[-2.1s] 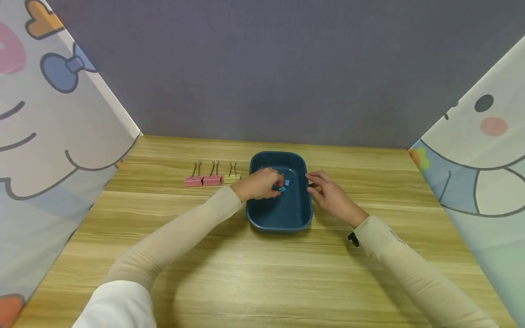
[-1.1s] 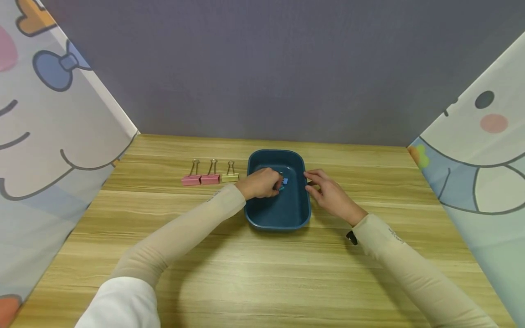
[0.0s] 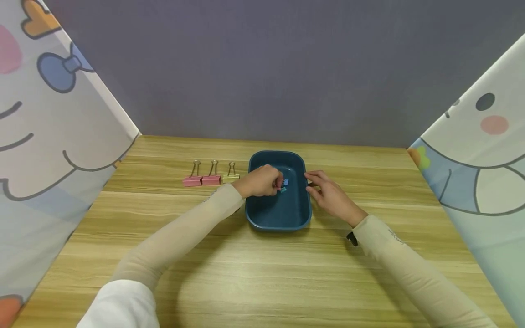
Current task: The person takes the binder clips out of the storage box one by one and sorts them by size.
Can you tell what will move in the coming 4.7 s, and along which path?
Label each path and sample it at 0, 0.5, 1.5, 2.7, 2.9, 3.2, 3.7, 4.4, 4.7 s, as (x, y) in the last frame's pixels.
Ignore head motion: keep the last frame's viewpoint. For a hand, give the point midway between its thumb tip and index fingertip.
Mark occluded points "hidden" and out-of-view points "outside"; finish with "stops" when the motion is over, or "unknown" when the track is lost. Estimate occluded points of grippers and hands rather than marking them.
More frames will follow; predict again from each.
small pink binder clip: (279, 189) (265, 173) (235, 179) hidden hidden (236, 193) stops
left hand: (276, 191) (264, 177) (230, 181) (234, 197) (233, 198) (230, 190) (237, 175) (258, 175) (265, 178)

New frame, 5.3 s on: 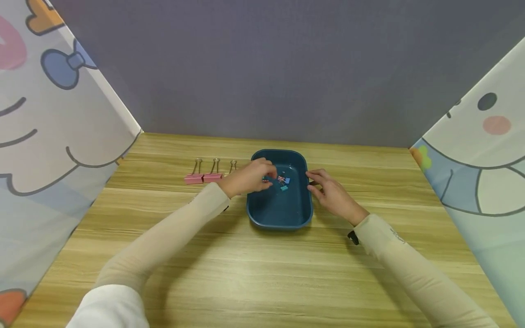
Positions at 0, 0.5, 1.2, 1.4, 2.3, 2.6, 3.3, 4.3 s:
small pink binder clip: hidden hidden hidden hidden (280, 182) (277, 179) (243, 180) (224, 192)
left hand: (272, 184) (268, 184) (263, 183) (264, 183) (276, 184) (274, 182) (241, 180) (220, 196)

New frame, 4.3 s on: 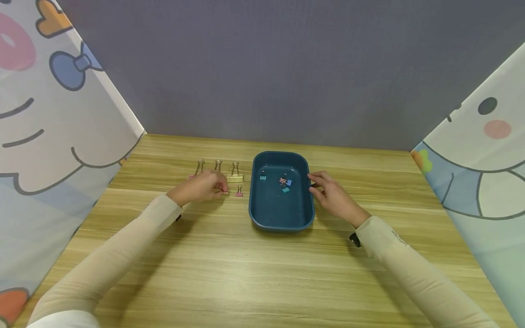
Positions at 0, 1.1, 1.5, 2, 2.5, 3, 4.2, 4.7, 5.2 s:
left hand: (222, 197) (228, 191) (238, 184) (256, 181) (267, 182) (266, 180) (264, 177) (268, 181) (267, 183)

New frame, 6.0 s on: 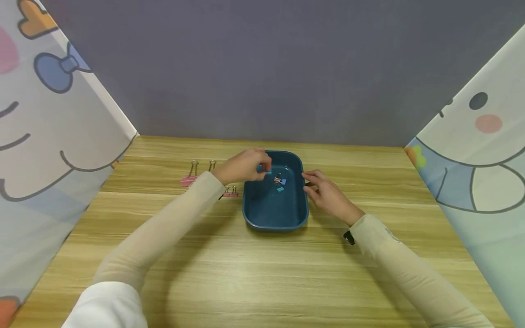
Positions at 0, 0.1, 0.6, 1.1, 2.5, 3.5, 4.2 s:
small teal binder clip: (268, 172) (265, 171) (246, 173) (226, 185) (215, 197) (216, 195) hidden
left hand: (265, 175) (263, 174) (241, 177) (221, 189) (210, 202) (211, 195) unknown

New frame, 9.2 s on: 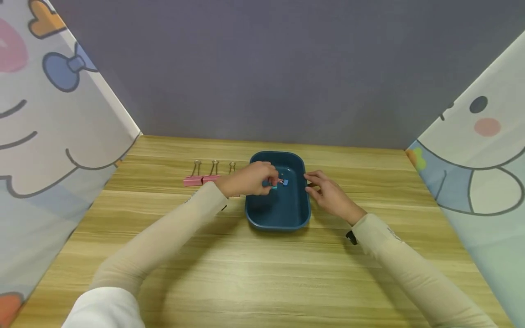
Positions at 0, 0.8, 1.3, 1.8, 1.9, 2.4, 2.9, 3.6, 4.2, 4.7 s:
small teal binder clip: (274, 187) (239, 180) (221, 184) (212, 189) (213, 192) (211, 196) (211, 196) hidden hidden hidden
left hand: (271, 190) (235, 183) (214, 188) (205, 192) (205, 194) (203, 200) (205, 198) (225, 185) (250, 174) unknown

